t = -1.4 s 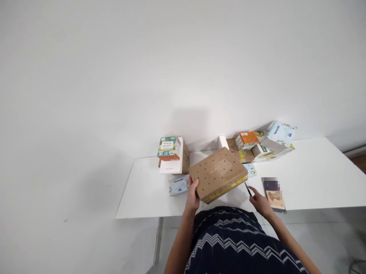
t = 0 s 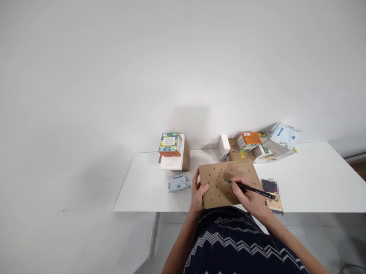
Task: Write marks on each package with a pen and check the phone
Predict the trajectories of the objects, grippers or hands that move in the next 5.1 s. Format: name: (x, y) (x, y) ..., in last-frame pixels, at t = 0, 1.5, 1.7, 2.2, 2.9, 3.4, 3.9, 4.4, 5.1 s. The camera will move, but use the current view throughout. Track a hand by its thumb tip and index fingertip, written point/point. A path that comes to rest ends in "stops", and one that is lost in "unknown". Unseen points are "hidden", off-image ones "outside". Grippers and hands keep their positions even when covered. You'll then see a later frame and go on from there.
brown dotted cardboard box: (229, 183) (219, 173) (218, 174) (219, 173) (217, 172) (218, 173) (220, 171) (227, 175) (227, 175)
black pen: (252, 190) hidden (247, 182) stops
smartphone with patterned case: (273, 196) (273, 196) (273, 196) (272, 194) (278, 198) (266, 181) (233, 195) (230, 199) (230, 200)
left hand: (207, 185)/(199, 170) (197, 178)/(187, 167) (197, 178)/(188, 168) (199, 178)/(190, 168) (197, 177)/(188, 168) (199, 177)/(190, 166) (201, 178)/(195, 167) (204, 180)/(198, 168) (204, 181)/(198, 168)

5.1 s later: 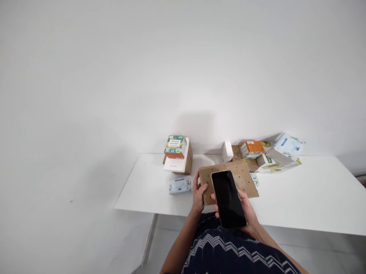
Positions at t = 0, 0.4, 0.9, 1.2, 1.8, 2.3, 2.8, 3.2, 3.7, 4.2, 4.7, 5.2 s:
brown dotted cardboard box: (228, 179) (214, 176) (206, 162) (208, 159) (207, 161) (215, 159) stops
smartphone with patterned case: (229, 199) (243, 199) (262, 208) (263, 208) (264, 208) (266, 208) (269, 207) (276, 208) (278, 202) (276, 202) (280, 205) (280, 205)
light blue tissue pack: (180, 184) (180, 184) (180, 184) (180, 184) (180, 184) (183, 183) (203, 177) (213, 162) (197, 164) stops
white power bank box: (226, 151) (226, 151) (226, 151) (226, 151) (226, 151) (226, 151) (226, 151) (226, 151) (226, 151) (225, 153) (230, 178) (230, 186)
left hand: (206, 183)/(200, 171) (198, 181)/(195, 175) (196, 175)/(196, 173) (202, 171)/(196, 170) (198, 176)/(200, 175) (184, 193)/(183, 174) (200, 175)/(199, 169) (220, 171)/(219, 164) (224, 158)/(222, 150) (224, 154)/(226, 147) (216, 154)/(214, 149) (217, 160)/(216, 156)
right hand: (232, 189)/(218, 189) (248, 190)/(233, 188) (268, 200)/(252, 192) (269, 201)/(252, 193) (271, 201)/(255, 194) (271, 202)/(255, 194) (273, 205)/(260, 194) (280, 205)/(272, 202) (272, 197)/(279, 196) (270, 198)/(277, 197) (251, 179)/(236, 177) (242, 190)/(235, 180)

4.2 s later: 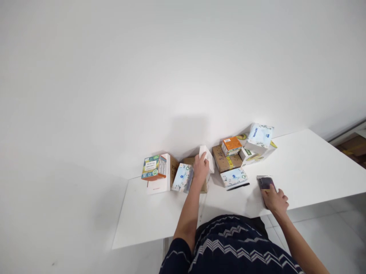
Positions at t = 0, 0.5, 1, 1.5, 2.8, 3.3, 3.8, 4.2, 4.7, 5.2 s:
white power bank box: (206, 159) (210, 188) (212, 196) (220, 187) (208, 192) (218, 188) (214, 189) (209, 189) (202, 190) (192, 216)
left hand: (206, 160)/(206, 152) (191, 167)/(191, 161) (192, 173)/(193, 168) (204, 187)/(204, 178) (194, 182)/(197, 175) (209, 196)/(213, 192) (202, 190)/(206, 183) unknown
right hand: (262, 188)/(268, 185) (230, 183)/(219, 182) (223, 197)/(218, 187) (230, 188)/(227, 178) (225, 194)/(219, 183) (227, 185)/(228, 180) (226, 189)/(218, 189) (217, 208)/(213, 211) (221, 201)/(216, 185) (215, 206)/(208, 208)

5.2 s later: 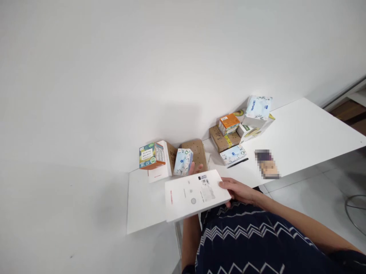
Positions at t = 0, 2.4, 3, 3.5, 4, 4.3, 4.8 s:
black pen: (237, 163) (234, 173) (224, 184) (228, 177) (241, 169) (237, 166) (237, 166)
white power bank box: (196, 195) (206, 178) (209, 177) (208, 176) (207, 175) stops
left hand: (181, 181)/(196, 170) (192, 171)/(209, 167) (195, 172)/(208, 165) (194, 171)/(206, 165) (192, 171)/(212, 165) stops
right hand: (218, 183)/(211, 186) (218, 174)/(219, 175) (211, 180)/(211, 183) (214, 174)/(215, 178) (232, 169)/(235, 171) (238, 167)/(240, 170) (258, 164)/(265, 159)

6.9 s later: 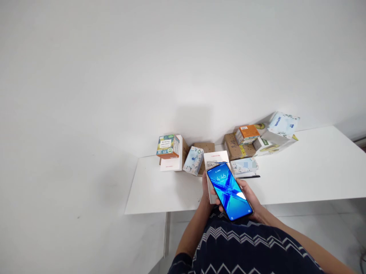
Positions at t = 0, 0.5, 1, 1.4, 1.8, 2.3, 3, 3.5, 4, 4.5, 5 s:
smartphone with patterned case: (229, 192) (251, 184) (252, 184) (254, 185) (272, 188) (276, 186) stops
white power bank box: (217, 172) (192, 193) (204, 182) (199, 162) (195, 152) stops
light blue tissue pack: (245, 167) (245, 167) (245, 167) (245, 167) (245, 167) (244, 166) (241, 179) (241, 176) (234, 168) (237, 172) (231, 176)
left hand: (207, 173)/(221, 176) (187, 191)/(192, 180) (203, 182)/(206, 171) (205, 163)/(195, 151) (207, 147)/(196, 139) (238, 176)/(233, 161) (229, 176)/(224, 166) (221, 163)/(225, 162) (230, 174)/(211, 152) (224, 168)/(212, 152) (216, 163)/(216, 159)
right hand: (231, 178)/(213, 185) (257, 173)/(237, 173) (257, 175)/(239, 173) (259, 175)/(242, 172) (281, 180)/(263, 175) (268, 183)/(274, 178) (258, 169)/(248, 169) (252, 173)/(246, 168) (246, 170)/(234, 170) (247, 175)/(238, 168) (243, 174)/(235, 169)

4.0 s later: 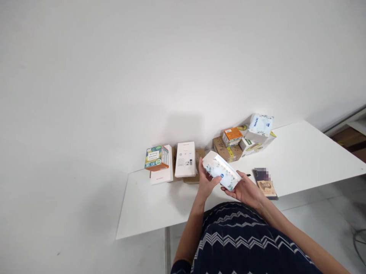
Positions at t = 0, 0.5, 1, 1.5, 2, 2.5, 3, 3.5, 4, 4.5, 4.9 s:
black pen: (248, 175) (248, 175) (248, 175) (248, 175) (248, 175) (237, 177) (235, 180) (238, 170) (234, 180) (215, 189) (213, 192)
light blue tissue pack: (221, 170) (222, 175) (219, 180) (223, 179) (220, 176) (214, 172) (209, 167) (212, 165) (210, 171) (208, 173) (207, 173)
left hand: (219, 177)/(201, 158) (213, 172)/(202, 158) (206, 168)/(207, 165) (211, 181)/(205, 163) (219, 188)/(207, 165) (204, 172)/(213, 172) (205, 172)/(214, 169) (208, 172)/(219, 173) (211, 173)/(224, 173) (209, 172)/(221, 171) (210, 175)/(218, 172)
right hand: (234, 171)/(224, 173) (236, 176)/(227, 170) (233, 176)/(225, 171) (243, 169)/(230, 176) (238, 173)/(233, 187) (243, 180)/(239, 174) (241, 184)/(240, 184) (246, 170)/(244, 164) (254, 170)/(242, 173) (232, 178)/(231, 178) (223, 180)/(219, 177)

